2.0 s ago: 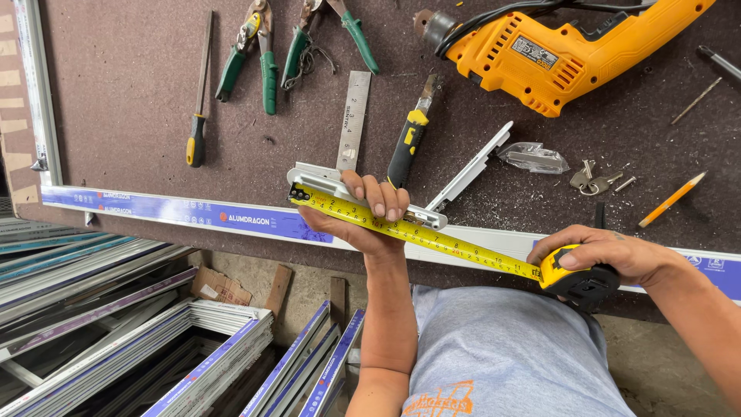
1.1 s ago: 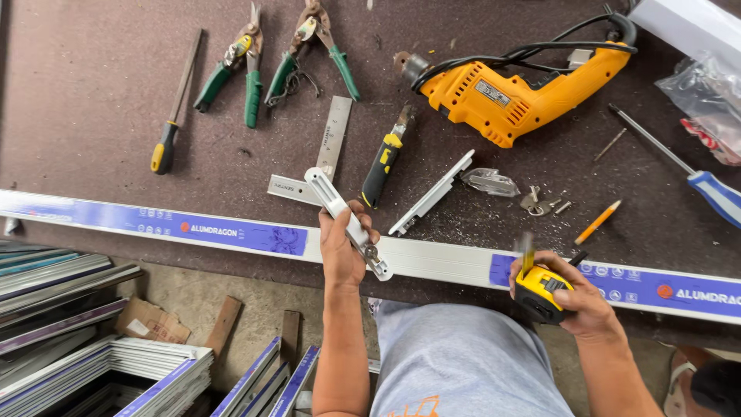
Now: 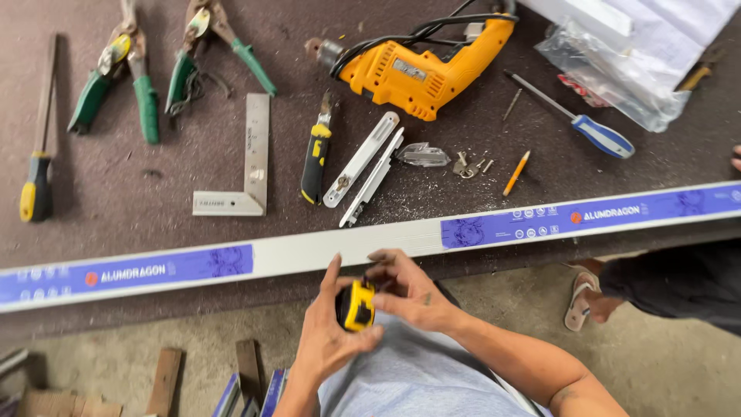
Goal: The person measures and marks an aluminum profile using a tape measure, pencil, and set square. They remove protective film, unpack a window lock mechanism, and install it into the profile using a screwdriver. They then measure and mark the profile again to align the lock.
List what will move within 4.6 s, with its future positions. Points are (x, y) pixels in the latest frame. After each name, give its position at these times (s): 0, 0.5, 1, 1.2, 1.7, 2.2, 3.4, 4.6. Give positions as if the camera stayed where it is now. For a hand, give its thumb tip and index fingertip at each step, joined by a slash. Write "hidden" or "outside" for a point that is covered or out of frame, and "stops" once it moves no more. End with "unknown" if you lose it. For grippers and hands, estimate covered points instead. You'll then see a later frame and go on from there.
yellow and black tape measure: (357, 306) (209, 351) (201, 293) (233, 277) (166, 292) (174, 294) (158, 295) (143, 289)
orange pencil: (516, 174) (471, 160) (549, 207) (411, 240) (405, 244) (408, 246) (393, 249) (387, 255)
left hand: (375, 326)/(340, 261) (226, 351)/(220, 321) (217, 294)/(214, 271) (246, 281)/(242, 260) (180, 283)/(178, 273) (195, 281)/(183, 279) (181, 285)/(171, 283) (167, 284)/(157, 281)
right hand: (377, 305)/(373, 263) (460, 175)/(468, 169) (518, 212)/(552, 193) (403, 238)/(406, 224) (396, 237)/(400, 233) (399, 234)/(402, 232) (384, 238)/(390, 231) (374, 245)/(386, 237)

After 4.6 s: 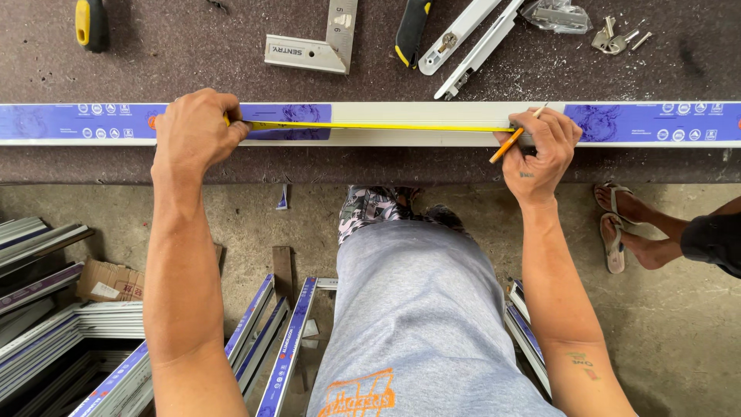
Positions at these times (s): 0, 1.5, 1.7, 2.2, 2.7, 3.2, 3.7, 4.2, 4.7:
yellow and black tape measure: (228, 120) (228, 120) (227, 117) (225, 118) (227, 117) (234, 114) (239, 118) (238, 112) (231, 163)
orange pencil: (512, 140) (562, 119) (560, 124) (559, 124) (567, 142) (400, 155) (397, 150) (398, 146) (539, 207)
left hand: (247, 128)/(236, 123) (249, 125)/(238, 121) (247, 124)/(237, 118) (246, 122)/(235, 119) (237, 120)/(229, 116) (237, 115)/(235, 108) (237, 117)/(238, 110) (233, 113)/(239, 109) (234, 146)/(232, 137)
right hand: (493, 129)/(514, 118) (538, 113)/(541, 112) (539, 118)/(542, 116) (537, 117)/(539, 114) (540, 131)/(545, 126) (384, 146)/(389, 142) (380, 141)/(385, 137) (383, 139)/(387, 137) (569, 185)/(540, 191)

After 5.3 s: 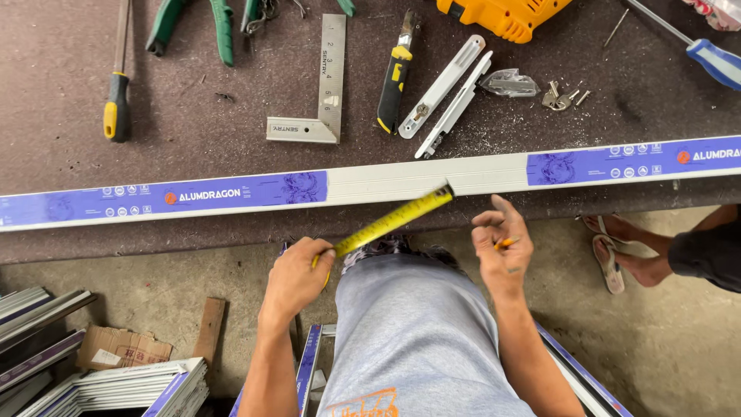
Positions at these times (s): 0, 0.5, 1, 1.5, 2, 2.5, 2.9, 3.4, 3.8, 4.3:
yellow and black tape measure: (321, 262) (315, 184) (321, 179) (325, 179) (354, 171) (378, 170) (376, 169) (374, 168) (281, 154) (214, 138)
orange pencil: (505, 243) (472, 165) (474, 157) (477, 160) (516, 148) (535, 147) (537, 150) (532, 153) (552, 209) (487, 230)
left hand: (329, 251)/(329, 246) (315, 178)/(313, 175) (314, 170)/(312, 171) (314, 174)/(309, 175) (346, 163)/(338, 168) (377, 160)/(367, 164) (376, 159)/(365, 163) (375, 161)/(366, 165) (286, 127)/(284, 120) (296, 133)/(295, 88)
right hand: (475, 231)/(488, 205) (444, 170)/(447, 160) (440, 164)/(446, 158) (442, 164)/(448, 158) (478, 155)/(481, 148) (499, 154)/(503, 150) (500, 154)/(505, 147) (497, 157)/(503, 150) (529, 193)/(529, 188) (461, 213)/(464, 208)

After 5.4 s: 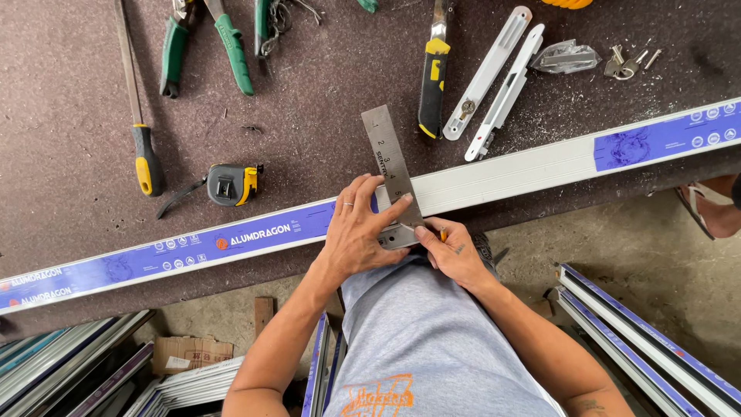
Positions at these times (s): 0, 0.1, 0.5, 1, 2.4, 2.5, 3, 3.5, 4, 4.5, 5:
orange pencil: (441, 234) (441, 233) (471, 250) (445, 221) (612, 212) (610, 203) (586, 173) (584, 185) (628, 199) (605, 219) (597, 116)
metal set square: (394, 176) (395, 175) (400, 171) (402, 171) (517, 129) (515, 125) (516, 122) (517, 121) (500, 136) (340, 47) (305, 89)
aluminum profile with purple film: (486, 181) (486, 181) (486, 181) (486, 181) (486, 181) (486, 181) (486, 181) (486, 181) (486, 181) (486, 181) (467, 158)
left hand: (405, 250)/(410, 199) (404, 249)/(411, 198) (403, 250)/(412, 197) (402, 249)/(413, 195) (518, 209)/(537, 149) (518, 208)/(537, 148) (517, 204)/(536, 145) (520, 203)/(538, 146) (535, 224)/(517, 156) (351, 142)/(345, 88) (333, 158)/(321, 123)
right hand: (417, 229)/(406, 226) (418, 230)/(407, 230) (500, 231)/(463, 240) (434, 214)/(437, 208) (596, 207)/(603, 200) (594, 198)/(600, 192) (571, 164)/(578, 158) (568, 177)/(572, 172) (673, 202)/(627, 188) (599, 196)/(583, 195) (565, 155)/(589, 89)

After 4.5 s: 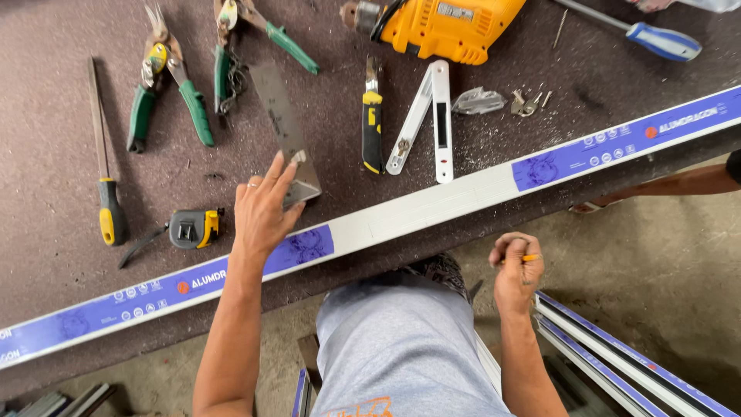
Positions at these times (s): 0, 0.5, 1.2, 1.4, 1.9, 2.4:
orange pencil: (524, 258) (501, 174) (507, 157) (541, 155) (602, 123) outside
metal set square: (287, 133) (255, 168) (276, 227) (280, 223) (218, 186) (8, 94)
aluminum profile with purple film: (423, 207) (402, 214) (396, 200) (420, 195) (424, 148) (432, 52)
left hand: (300, 206)/(290, 163) (283, 220)/(270, 192) (305, 270)/(294, 243) (310, 272)/(300, 252) (284, 253)/(266, 252) (221, 180)/(134, 197)
right hand: (515, 238)/(504, 240) (485, 207)/(490, 154) (496, 188)/(496, 136) (532, 189)/(536, 137) (535, 152)/(530, 108) (677, 12)/outside

